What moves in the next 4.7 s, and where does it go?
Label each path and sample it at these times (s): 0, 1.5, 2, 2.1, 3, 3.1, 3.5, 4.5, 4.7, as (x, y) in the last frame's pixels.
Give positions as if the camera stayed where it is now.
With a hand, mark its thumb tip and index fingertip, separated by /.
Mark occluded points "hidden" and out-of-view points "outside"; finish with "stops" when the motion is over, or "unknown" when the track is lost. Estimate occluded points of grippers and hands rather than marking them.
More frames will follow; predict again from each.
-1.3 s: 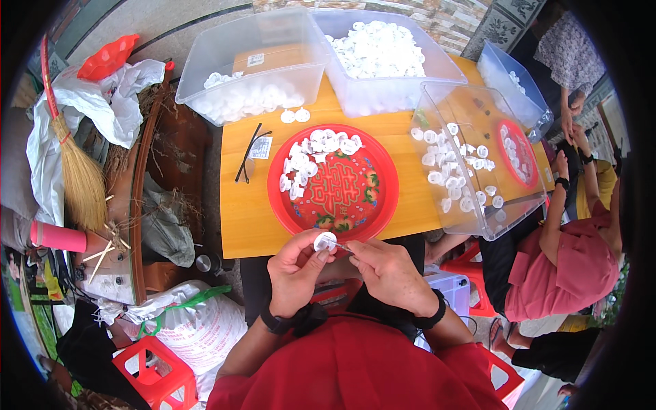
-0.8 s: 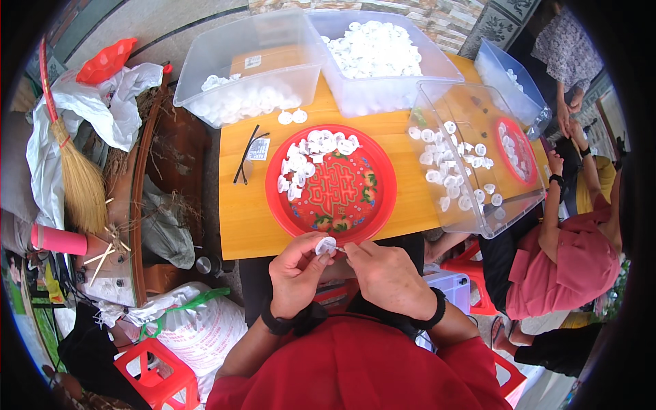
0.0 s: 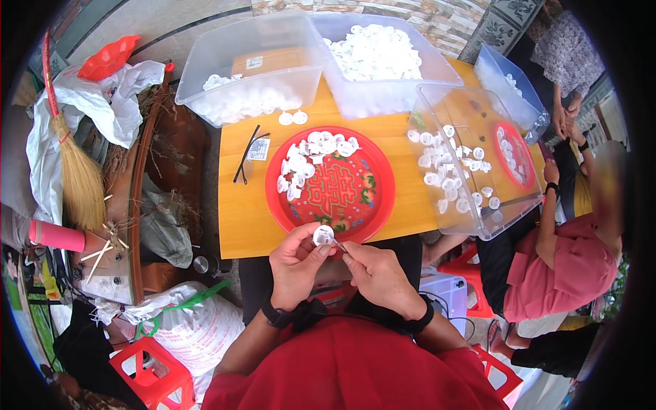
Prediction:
small purple-handled screwdriver: (344, 249) (348, 243) (341, 255) (340, 256) (340, 255) (340, 256) (340, 252) (337, 251) (356, 242)
round white plastic part: (323, 236) (324, 246) (326, 249) (326, 251) (318, 243) (319, 244) (322, 245) (322, 243) (316, 237)
left hand: (327, 248)/(321, 223) (324, 256)/(322, 238) (324, 260)/(326, 244) (324, 259)/(325, 245) (316, 253)/(313, 233) (318, 253)/(314, 234) (322, 254)/(318, 236) (318, 250)/(318, 232) (314, 245)/(313, 228)
right hand: (350, 261)/(345, 252) (372, 265)/(361, 238) (360, 276)/(348, 248) (357, 278)/(347, 249) (356, 280)/(350, 252) (353, 279)/(348, 252) (347, 277)/(347, 251) (347, 271)/(348, 253) (345, 251)/(353, 237)

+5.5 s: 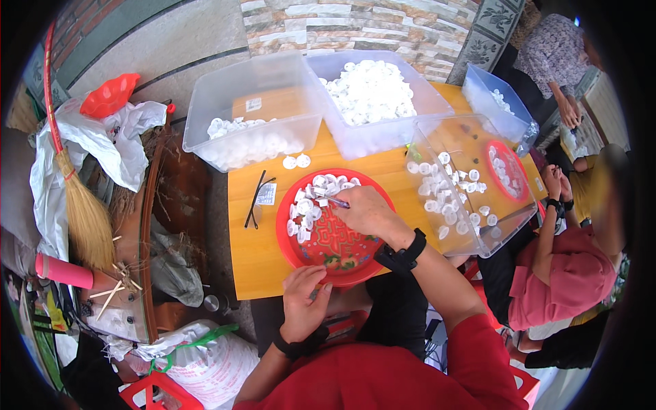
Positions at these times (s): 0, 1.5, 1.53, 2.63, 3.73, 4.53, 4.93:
small purple-handled screwdriver: (337, 202) (356, 275) (355, 276) (368, 281) (366, 296) (365, 287) (365, 286)
round white plastic part: (303, 235) (348, 286) stops
left hand: (329, 287)/(325, 273) (336, 289)/(338, 273) (336, 288)/(338, 272) (338, 292)/(335, 270) (344, 294)/(344, 275) stops
right hand: (332, 210)/(343, 203) (352, 281)/(355, 276) (352, 281)/(354, 275) (375, 291)/(365, 271) (372, 304)/(362, 279) (372, 299)/(358, 276) (376, 299)/(368, 282)

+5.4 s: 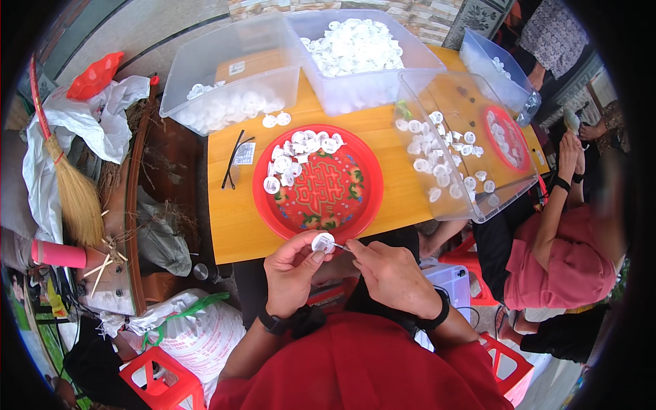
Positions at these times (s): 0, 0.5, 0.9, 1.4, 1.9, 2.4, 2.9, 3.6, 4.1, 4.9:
small purple-handled screwdriver: (346, 249) (345, 248) (342, 249) (337, 244) (335, 247) (333, 248) (333, 242) (334, 252) (331, 250) (325, 251)
right hand: (361, 264)/(355, 245) (361, 266)/(353, 245) (358, 271)/(352, 246) (345, 265)/(345, 243) (351, 269)/(348, 249) (351, 267)/(345, 240) (350, 263)/(344, 236) (340, 267)/(332, 247) (341, 272)/(338, 244) (346, 274)/(334, 243)

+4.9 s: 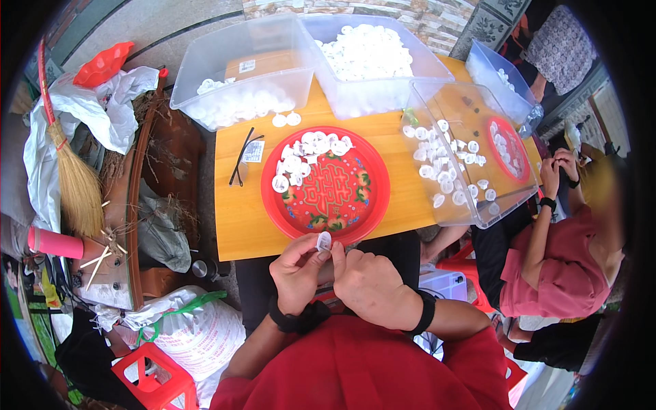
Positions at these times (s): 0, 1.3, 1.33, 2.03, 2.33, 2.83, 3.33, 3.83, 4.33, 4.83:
small purple-handled screwdriver: (332, 251) (340, 255) (340, 255) (349, 249) (344, 251) (340, 251) (345, 247) (340, 254) (340, 249) (334, 246)
right hand: (352, 275)/(342, 243) (358, 277)/(358, 257) (358, 278)/(359, 259) (367, 272)/(358, 245) (365, 275)/(357, 247) (361, 280)/(351, 246) (363, 273)/(357, 247) (364, 280)/(357, 256) (362, 274)/(355, 248) (348, 274)/(348, 249)

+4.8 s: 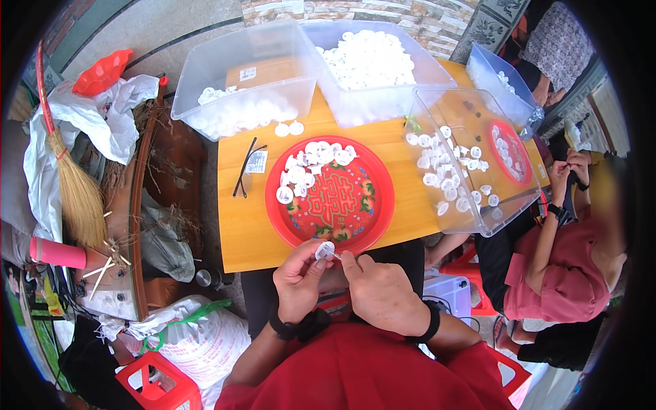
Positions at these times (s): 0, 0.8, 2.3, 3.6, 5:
small purple-handled screwdriver: (339, 257) (334, 260) (298, 184) (360, 249) (357, 253)
round white plastic part: (325, 251) (322, 254) hidden (295, 185) (295, 185)
round white plastic part: (300, 191) (300, 191) hidden (341, 256) (325, 255)
left hand: (325, 261)/(324, 241) (320, 263)/(319, 247) (332, 265)/(332, 255) (327, 261)/(336, 243) (318, 265)/(318, 244)
right hand: (354, 284)/(352, 260) (354, 279)/(348, 259) (301, 195)/(310, 188) (348, 255)/(348, 255) (360, 265)/(357, 261)

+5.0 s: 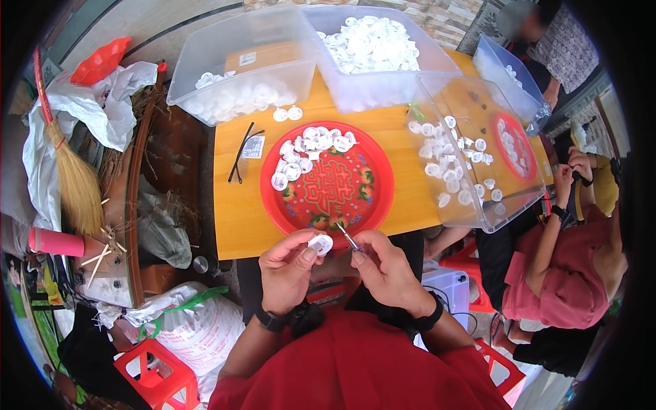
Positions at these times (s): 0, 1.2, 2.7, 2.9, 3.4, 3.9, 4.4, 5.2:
small purple-handled screwdriver: (354, 244) (348, 260) (348, 251) (348, 250) (346, 250) (343, 252) (347, 253) (338, 250)
left hand: (312, 254)/(313, 233) (319, 253)/(318, 232) (320, 250)/(321, 230) (322, 251)/(322, 232) (325, 254)/(324, 235) (327, 258)/(329, 241) (325, 250)/(321, 229) (328, 250)/(321, 230)
right hand: (356, 256)/(353, 252) (356, 270)/(352, 257) (362, 266)/(352, 246) (362, 267)/(353, 245) (366, 275)/(355, 246) (360, 271)/(364, 256) (356, 268)/(343, 250) (344, 278)/(345, 244)

